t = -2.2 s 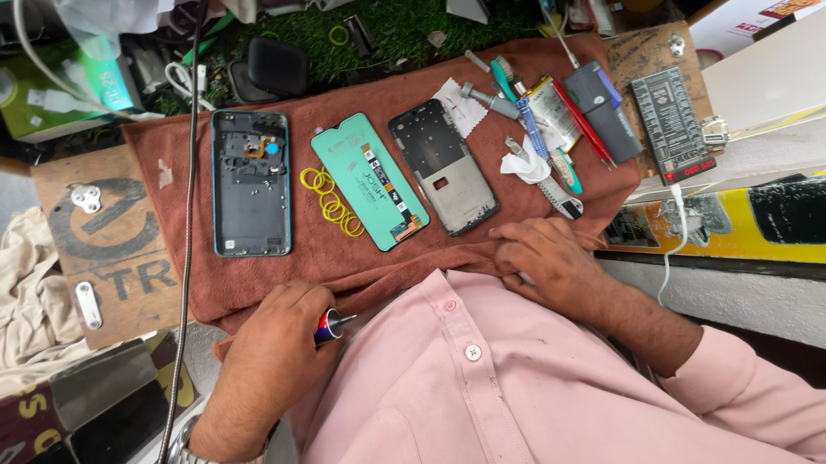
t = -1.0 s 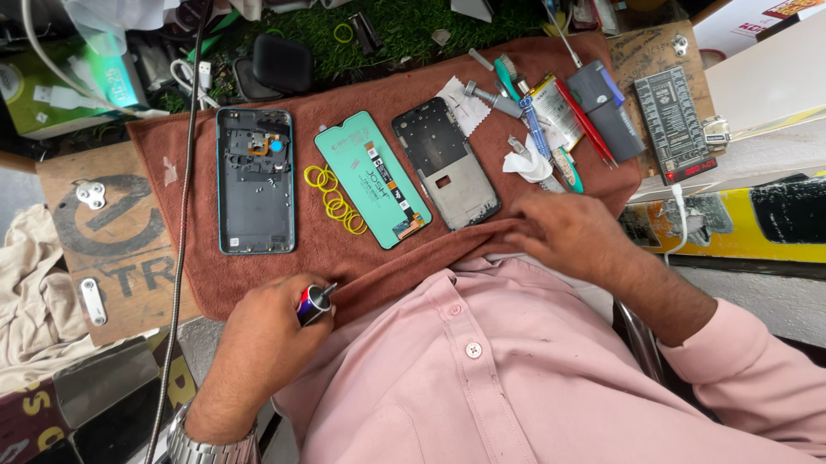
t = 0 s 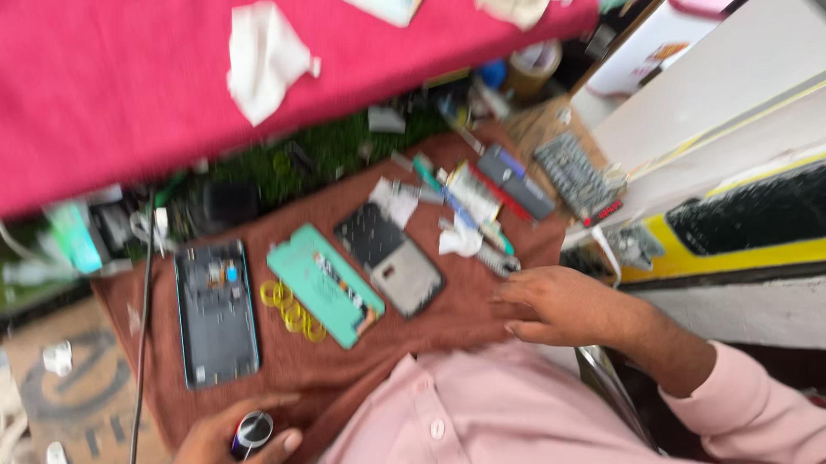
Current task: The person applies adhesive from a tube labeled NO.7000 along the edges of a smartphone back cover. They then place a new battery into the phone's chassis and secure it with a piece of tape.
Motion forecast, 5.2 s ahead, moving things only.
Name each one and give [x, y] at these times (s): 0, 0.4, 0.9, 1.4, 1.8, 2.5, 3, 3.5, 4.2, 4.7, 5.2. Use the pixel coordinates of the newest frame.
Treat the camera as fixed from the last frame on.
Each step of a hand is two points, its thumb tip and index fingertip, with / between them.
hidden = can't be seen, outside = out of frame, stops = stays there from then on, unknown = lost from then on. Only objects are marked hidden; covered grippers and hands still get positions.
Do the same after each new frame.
red and blue adhesive tube: [252, 434] [216, 369] [256, 369] [259, 374] [261, 372] [255, 375] [256, 374] [261, 375] [286, 375] [294, 374] [322, 367]
small black tube cap: hidden hidden hidden hidden hidden hidden hidden hidden [505, 233] [502, 232] [379, 348]
white charging cable: [609, 255] [609, 255] [609, 255] [609, 255] [609, 255] [621, 323] [604, 256] hidden hidden hidden hidden
small blue screwdriver: [460, 210] [460, 210] [427, 237] [436, 249] stops
left hand: [295, 434]/[287, 401] [266, 346]/[249, 343] [293, 332]/[272, 330] [299, 336]/[278, 339] [302, 333]/[280, 338] [297, 341]/[274, 344] [295, 340]/[274, 343] [304, 338]/[283, 345] [324, 336]/[302, 343] [331, 338]/[309, 345] [340, 342]/[320, 350]
right hand: [517, 331]/[497, 299] [506, 232]/[519, 224] [444, 262]/[446, 225] [456, 270]/[459, 236] [494, 236]/[494, 200] [596, 232]/[612, 226] [586, 240]/[591, 239] [515, 241]/[515, 232] [489, 232]/[494, 228] [488, 233]/[493, 226] [391, 359]/[380, 344]

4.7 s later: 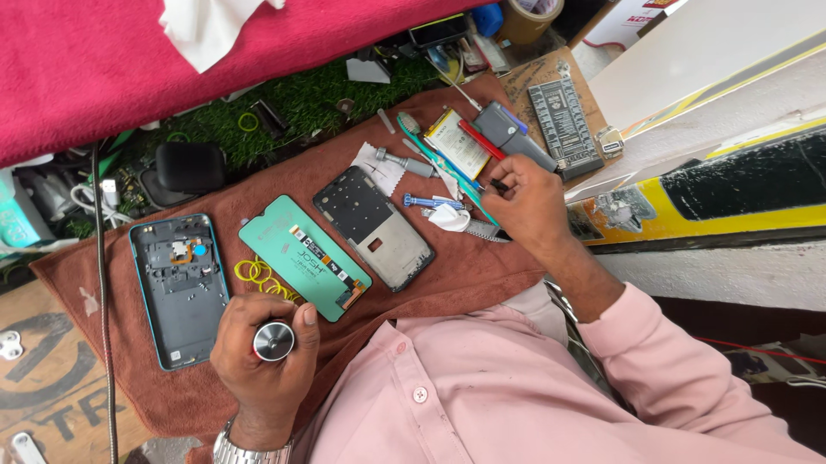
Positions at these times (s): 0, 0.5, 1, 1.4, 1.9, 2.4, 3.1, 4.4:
red and blue adhesive tube: [272, 342] [308, 330] [324, 325] [327, 323] [329, 324] [336, 324] [338, 313] [348, 87]
small black tube cap: [499, 187] [366, 313] [336, 318] [337, 321] [335, 322] hidden hidden hidden
left hand: [312, 303]/[287, 311] [322, 307]/[300, 317] [334, 323]/[305, 322] [337, 319]/[307, 320] [338, 319]/[308, 321] [341, 326]/[313, 322] [342, 327]/[321, 302] [242, 302]/[172, 281]
right hand: [484, 188]/[489, 180] [380, 324]/[367, 309] [339, 323]/[321, 318] [341, 327]/[323, 322] [339, 328]/[323, 317] [320, 359]/[318, 338] [328, 324]/[358, 312] [408, 98]/[419, 96]

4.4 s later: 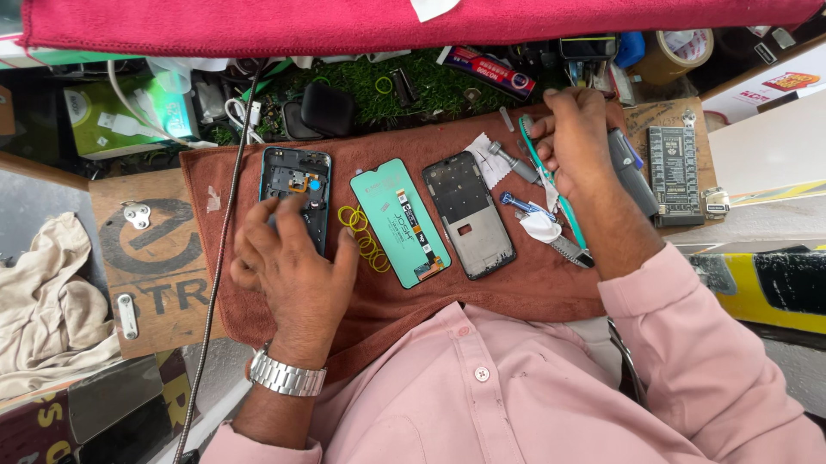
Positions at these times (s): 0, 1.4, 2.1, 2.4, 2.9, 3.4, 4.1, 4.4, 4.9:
replacement phone screen with green backing: [400, 223] [400, 223] [543, 293] [605, 328] [747, 406] [610, 252] [527, 246] [505, 243] [494, 229]
phone chassis frame: [469, 215] [469, 215] [469, 215] [469, 215] [474, 208] [429, 201] [436, 219] [450, 220] [451, 235]
left hand: [346, 237]/[299, 198] [371, 225]/[349, 199] [424, 213]/[435, 185] [420, 212]/[415, 153] [459, 205]/[419, 162] [406, 186]/[398, 150] [349, 177]/[407, 148] [403, 194]/[429, 177] [393, 204]/[424, 186]
right hand: [552, 93]/[559, 94] [500, 258]/[510, 218] [555, 316]/[540, 254] [668, 408]/[638, 321] [676, 387]/[629, 325] [667, 251]/[569, 212] [502, 311]/[588, 214] [490, 316]/[561, 209] [478, 303]/[553, 189]

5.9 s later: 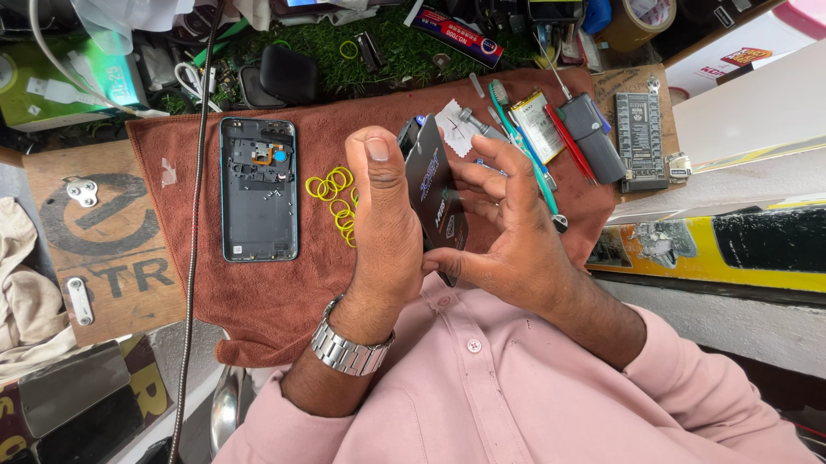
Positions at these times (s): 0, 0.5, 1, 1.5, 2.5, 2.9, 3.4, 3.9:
replacement phone screen with green backing: [438, 196] [434, 195] [413, 188] [390, 184] [437, 165] [445, 167] [455, 194] [459, 193]
phone chassis frame: [413, 161] [408, 156] [411, 187] [420, 169] [452, 150] [442, 159] [454, 184] [468, 171]
left hand: [365, 142]/[401, 146] [364, 138]/[400, 139] [268, 120]/[358, 134] [203, 133]/[333, 102] [373, 124]/[381, 96] [417, 148]/[411, 99] [429, 164]/[413, 119] [373, 141]/[393, 130]
right hand: [431, 267]/[481, 141] [428, 265]/[476, 146] [497, 200]/[506, 127] [461, 233]/[446, 228] [485, 220]/[461, 208] [483, 220]/[464, 202] [501, 226]/[498, 202] [491, 227]/[522, 221]

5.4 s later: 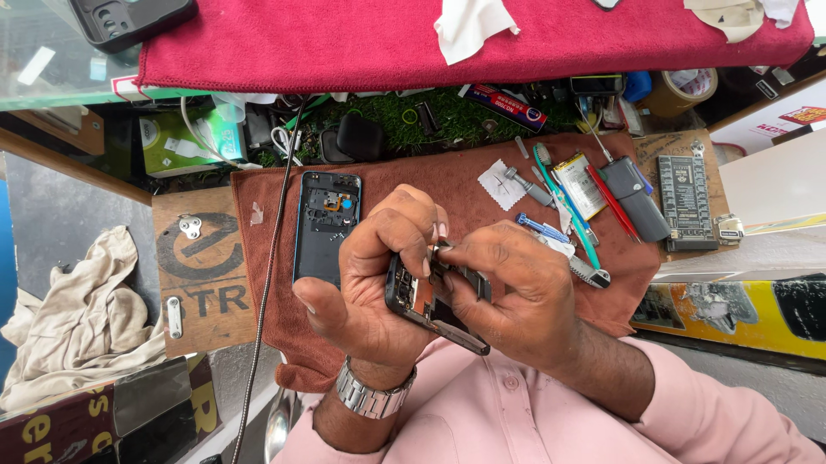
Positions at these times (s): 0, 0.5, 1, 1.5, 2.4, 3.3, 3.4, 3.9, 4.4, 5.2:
replacement phone screen with green backing: [445, 325] [444, 328] [425, 325] hidden hidden hidden hidden hidden hidden hidden
phone chassis frame: [436, 299] [437, 302] [417, 304] [417, 292] [437, 205] [503, 225] [506, 226] [502, 223] stops
white and yellow phone battery: [580, 187] [580, 187] [580, 187] [580, 187] [580, 187] [584, 173] [591, 168] [641, 195] [578, 217] [508, 239]
left hand: [284, 295]/[409, 280] [283, 293]/[408, 285] [272, 279]/[390, 274] [270, 260]/[347, 274] [455, 213]/[426, 172] [483, 233]/[496, 179] [482, 234]/[499, 181] [477, 233]/[493, 180] [475, 232]/[488, 181] [481, 235]/[492, 184]
right hand: [454, 277]/[448, 255] [451, 281]/[443, 260] [441, 286]/[428, 253] [715, 10]/outside [517, 247]/[513, 220] [585, 200]/[595, 171] [590, 191]/[601, 164] [657, 195]/[637, 158] [585, 228]/[597, 185] [517, 256]/[541, 198]

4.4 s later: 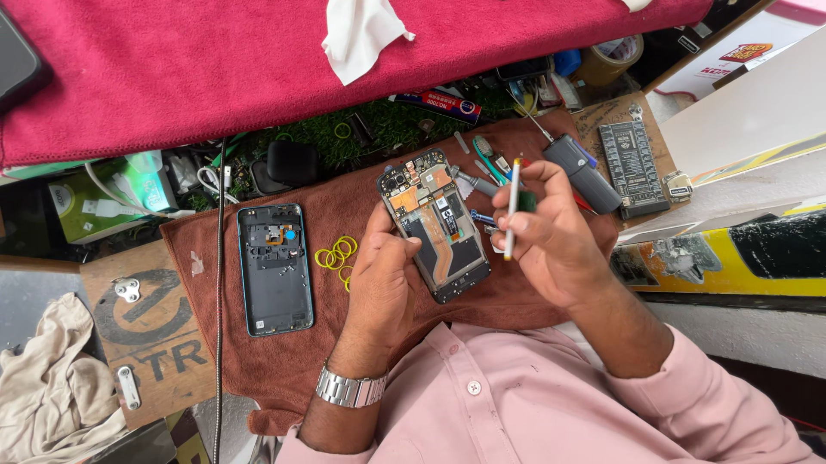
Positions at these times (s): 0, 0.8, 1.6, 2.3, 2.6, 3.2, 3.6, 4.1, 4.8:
phone chassis frame: [434, 226] [437, 223] [433, 225] [432, 227] [435, 232] [432, 246] [427, 250] [429, 249] [437, 252]
white and yellow phone battery: [512, 209] [447, 244] [442, 245] [442, 245] [442, 249] [438, 265] [435, 270] [437, 270] [443, 273]
left hand: [413, 244]/[418, 189] [420, 245]/[422, 191] [442, 240]/[421, 196] [440, 238]/[423, 197] [442, 242]/[429, 201] [441, 231]/[435, 217] [440, 234]/[428, 223] [440, 234]/[427, 222] [448, 234]/[436, 222]
right hand: [520, 219]/[526, 173] [461, 259]/[472, 197] [467, 233]/[466, 204] [474, 233]/[460, 215] [468, 236]/[457, 217] [461, 228]/[447, 216] [455, 232]/[444, 227] [458, 232]/[446, 224] [458, 233]/[451, 225]

